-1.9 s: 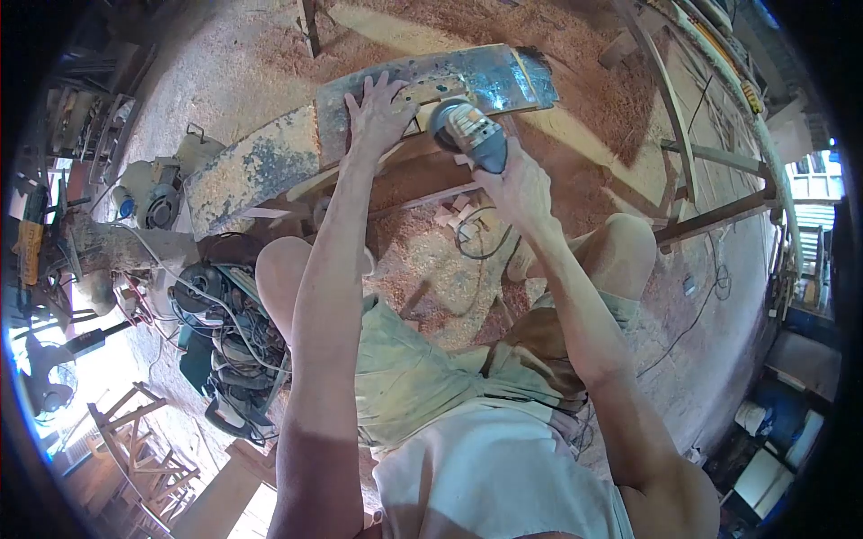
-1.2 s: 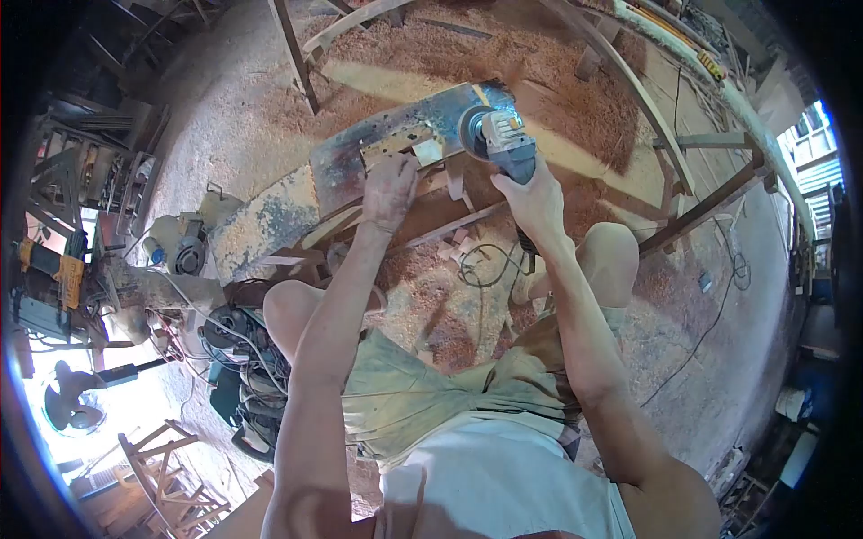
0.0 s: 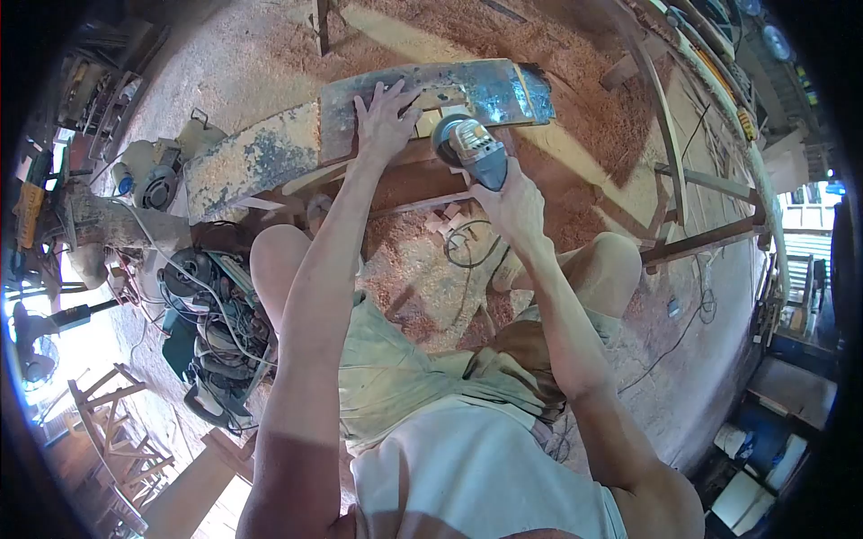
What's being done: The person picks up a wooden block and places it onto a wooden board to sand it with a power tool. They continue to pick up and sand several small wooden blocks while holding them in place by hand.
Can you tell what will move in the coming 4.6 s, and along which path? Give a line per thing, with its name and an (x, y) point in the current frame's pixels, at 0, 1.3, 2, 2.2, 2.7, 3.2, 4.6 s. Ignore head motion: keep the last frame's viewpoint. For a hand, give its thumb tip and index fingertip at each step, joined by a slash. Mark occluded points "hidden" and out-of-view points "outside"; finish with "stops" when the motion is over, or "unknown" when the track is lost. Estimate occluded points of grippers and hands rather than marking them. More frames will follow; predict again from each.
angle grinder with sanding disc: (476, 151) (465, 144) (578, 129) (575, 131) (563, 133) (566, 134) (461, 150)
small wooden block: (427, 123) (419, 124) (443, 122) (446, 124) (442, 123) (437, 125) (421, 122)
left hand: (419, 113)/(417, 90) (419, 109)/(417, 90) (425, 142)/(437, 121) (422, 141)/(432, 128) (420, 139)/(426, 111) (429, 140)/(422, 107) (419, 113)/(415, 87)
right hand: (478, 187)/(501, 168) (470, 179)/(493, 156) (562, 156)/(575, 150) (558, 158)/(573, 153) (550, 163)/(565, 157) (552, 164)/(569, 155) (467, 183)/(490, 164)

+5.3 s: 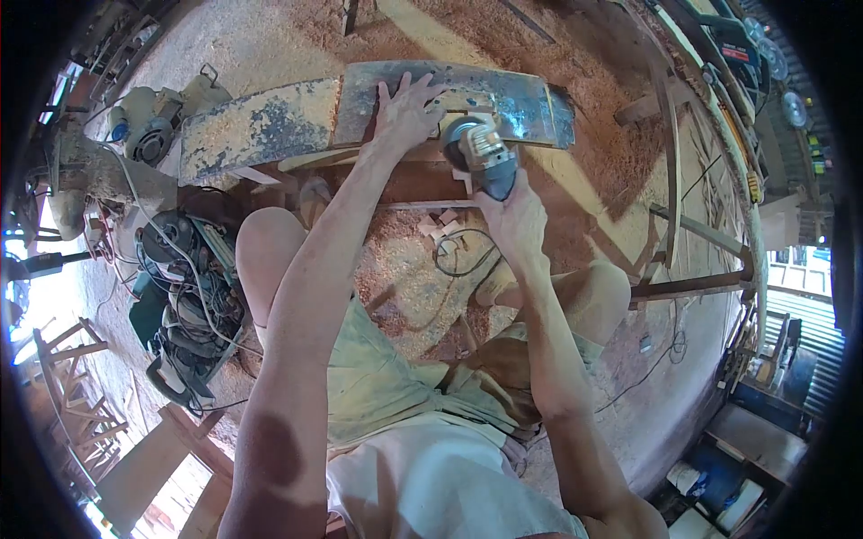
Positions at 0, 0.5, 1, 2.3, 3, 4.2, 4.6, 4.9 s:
angle grinder with sanding disc: (485, 156) (615, 164) (645, 184) (599, 152) (612, 178) (488, 157) stops
small wooden block: (448, 121) (441, 121) (421, 214) hidden (419, 236) stops
small wooden block: hidden hidden hidden hidden (461, 131) (451, 119) (447, 122) (444, 123)
left hand: (442, 113)/(443, 86) (449, 131)/(459, 103) (452, 225)/(453, 194) (301, 332)/(304, 326) (447, 149)/(455, 129) (446, 110)/(443, 87) (451, 111)/(449, 89) (418, 113)/(414, 94)
right hand: (482, 194)/(507, 180) (594, 183)/(600, 174) (626, 191)/(621, 194) (592, 168)/(590, 172) (594, 192)/(588, 197) (484, 199)/(513, 182) (485, 189)/(514, 177) (480, 189)/(497, 171)

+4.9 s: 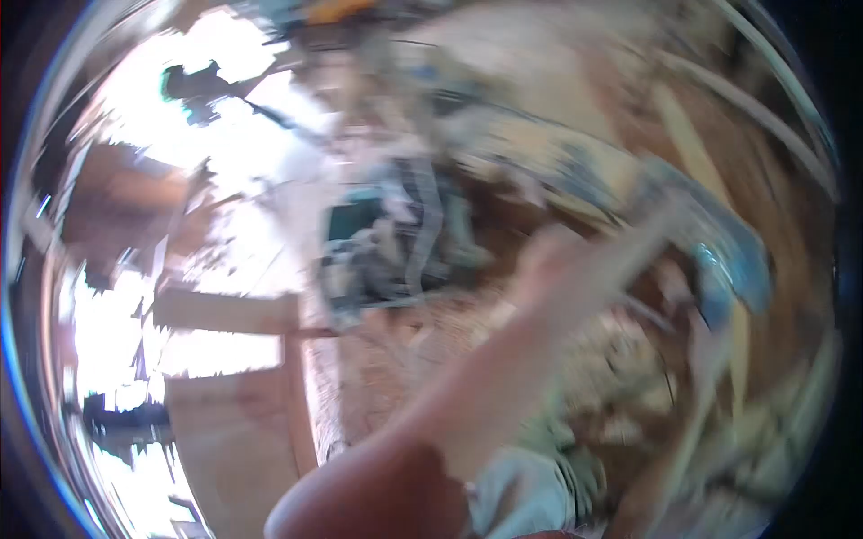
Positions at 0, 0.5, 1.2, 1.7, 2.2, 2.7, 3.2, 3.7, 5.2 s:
left hand: (679, 219)/(679, 201) (685, 199)/(681, 184) (693, 226)/(697, 204) stops
right hand: (694, 305)/(708, 298) (701, 305)/(722, 297) (692, 303)/(715, 303) (698, 297)/(718, 304) (705, 309)/(724, 310) (696, 307)/(717, 308) (693, 303)/(715, 305) (690, 306)/(715, 302) (706, 313)/(728, 315)

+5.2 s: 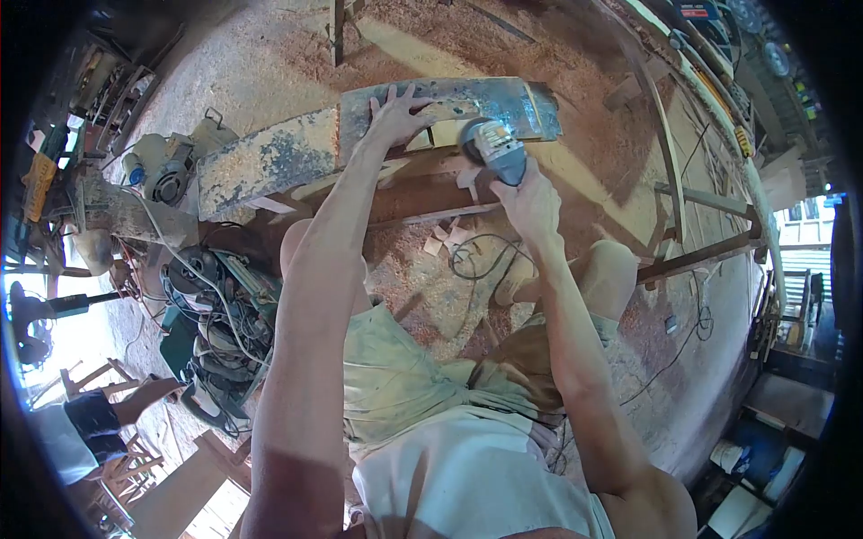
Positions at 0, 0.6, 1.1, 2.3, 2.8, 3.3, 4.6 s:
angle grinder with sanding disc: (496, 148) (487, 152) (529, 144) (536, 150) (488, 162) (480, 152) (488, 154)
right hand: (496, 185)/(523, 168) (483, 189)/(511, 170) (522, 178)/(547, 169) (527, 180)/(545, 174) (487, 198)/(513, 182) (480, 195)/(511, 177) (488, 190)/(514, 175)

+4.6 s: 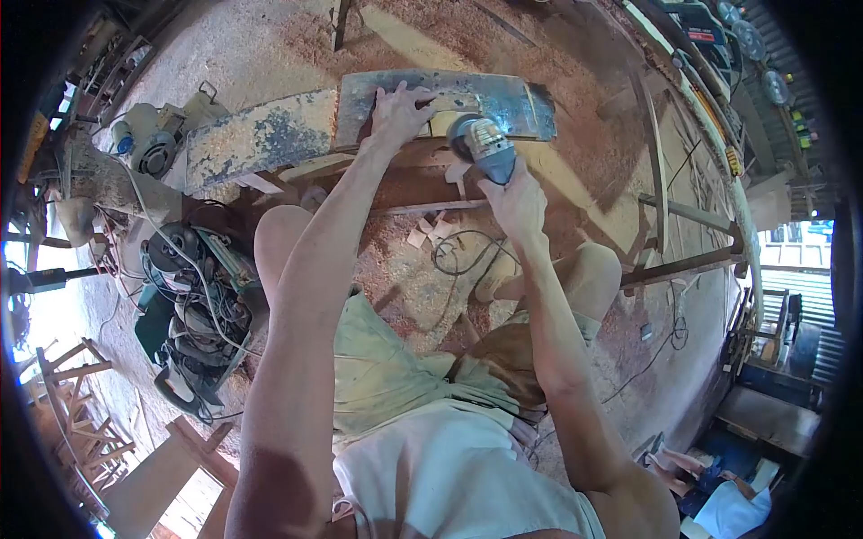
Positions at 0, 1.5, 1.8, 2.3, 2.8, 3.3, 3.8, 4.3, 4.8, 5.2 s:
angle grinder with sanding disc: (487, 148) (504, 144) (471, 151) (552, 142) (540, 143) (537, 148) (516, 155) (482, 155) stops
left hand: (434, 112)/(432, 95) (434, 114)/(433, 96) (434, 113)/(432, 95) (454, 141)/(460, 120) (430, 147)/(449, 134) (435, 147)/(446, 120) (443, 136)/(443, 103) (431, 113)/(434, 90) stops
right hand: (484, 183)/(510, 171) (498, 177)/(524, 162) (470, 185)/(497, 171) (537, 168)/(555, 164) (528, 172)/(545, 171) (524, 175)/(542, 171) (507, 182)/(531, 177) (480, 190)/(506, 174) stops

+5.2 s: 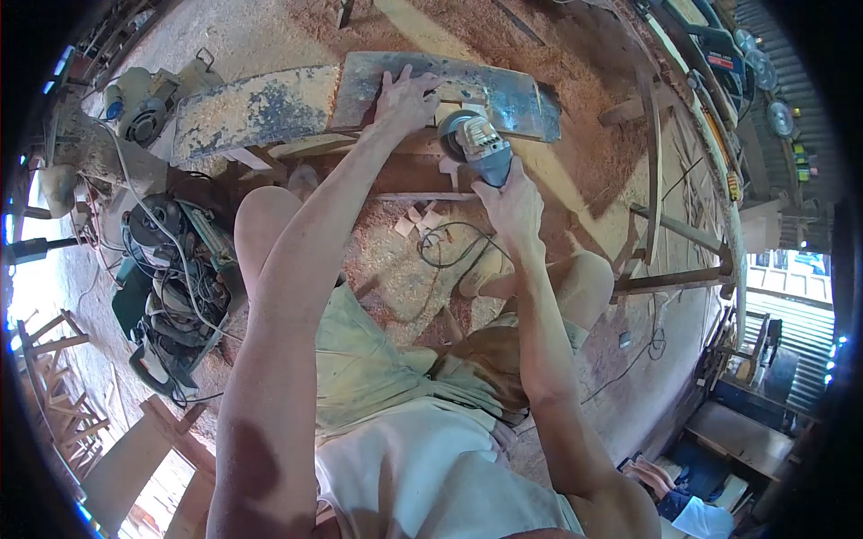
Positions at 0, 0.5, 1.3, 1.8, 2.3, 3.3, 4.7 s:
angle grinder with sanding disc: (483, 148) (489, 144) (480, 147) (478, 144) (496, 144) (477, 144) (568, 150)
left hand: (437, 100)/(440, 78) (437, 99)/(440, 77) (436, 100)/(440, 77) (435, 101)/(441, 78) (436, 101)/(440, 77) (434, 102)/(440, 79) (451, 128)/(460, 114)
right hand: (478, 183)/(506, 171) (481, 180)/(509, 165) (476, 182)/(505, 163) (474, 181)/(504, 161) (487, 177)/(515, 166) (470, 173)/(500, 163) (551, 173)/(561, 170)

